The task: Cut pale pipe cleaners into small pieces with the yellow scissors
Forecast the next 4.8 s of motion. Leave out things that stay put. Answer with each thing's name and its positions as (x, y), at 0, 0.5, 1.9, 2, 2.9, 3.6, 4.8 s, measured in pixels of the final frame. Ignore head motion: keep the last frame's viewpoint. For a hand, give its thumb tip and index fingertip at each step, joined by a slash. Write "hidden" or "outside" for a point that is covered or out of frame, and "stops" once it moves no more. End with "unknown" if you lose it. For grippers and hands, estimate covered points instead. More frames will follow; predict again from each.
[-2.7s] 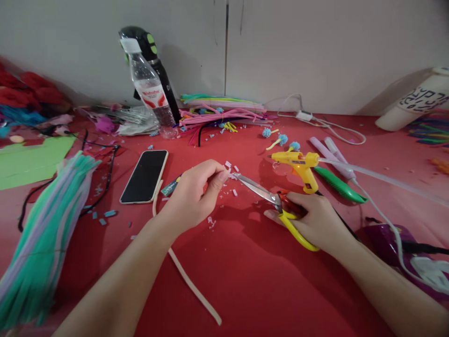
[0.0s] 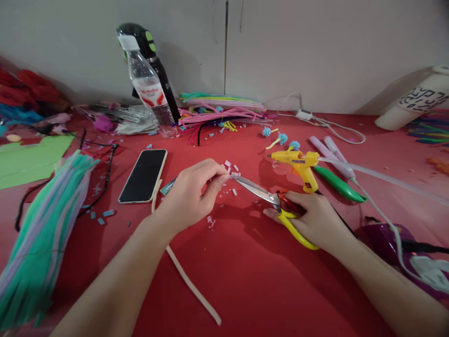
yellow-handled scissors: (276, 200) (276, 201) (279, 196) (278, 196) (279, 191) (279, 193) (275, 197)
small pale pipe cleaner piece: (230, 175) (230, 176) (212, 182) (198, 191) hidden hidden hidden
left hand: (225, 179)/(226, 185) (225, 179)/(226, 184) (208, 184)/(205, 192) (196, 192)/(190, 202) (232, 191)/(232, 188) (231, 186)/(231, 188) (223, 170)/(219, 184)

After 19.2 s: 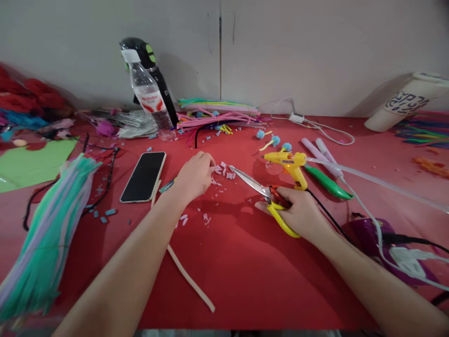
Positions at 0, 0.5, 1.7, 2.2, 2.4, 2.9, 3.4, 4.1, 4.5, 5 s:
small pale pipe cleaner piece: hidden hidden (216, 166) (217, 161) (215, 160) (217, 172) (220, 172) (222, 174) stops
left hand: (213, 167)/(212, 169) (215, 169)/(214, 170) (215, 164)/(218, 164) (219, 160)/(211, 168) (219, 158)/(214, 171) (220, 172)/(219, 170) (220, 170)/(219, 180) (221, 174)/(216, 188) stops

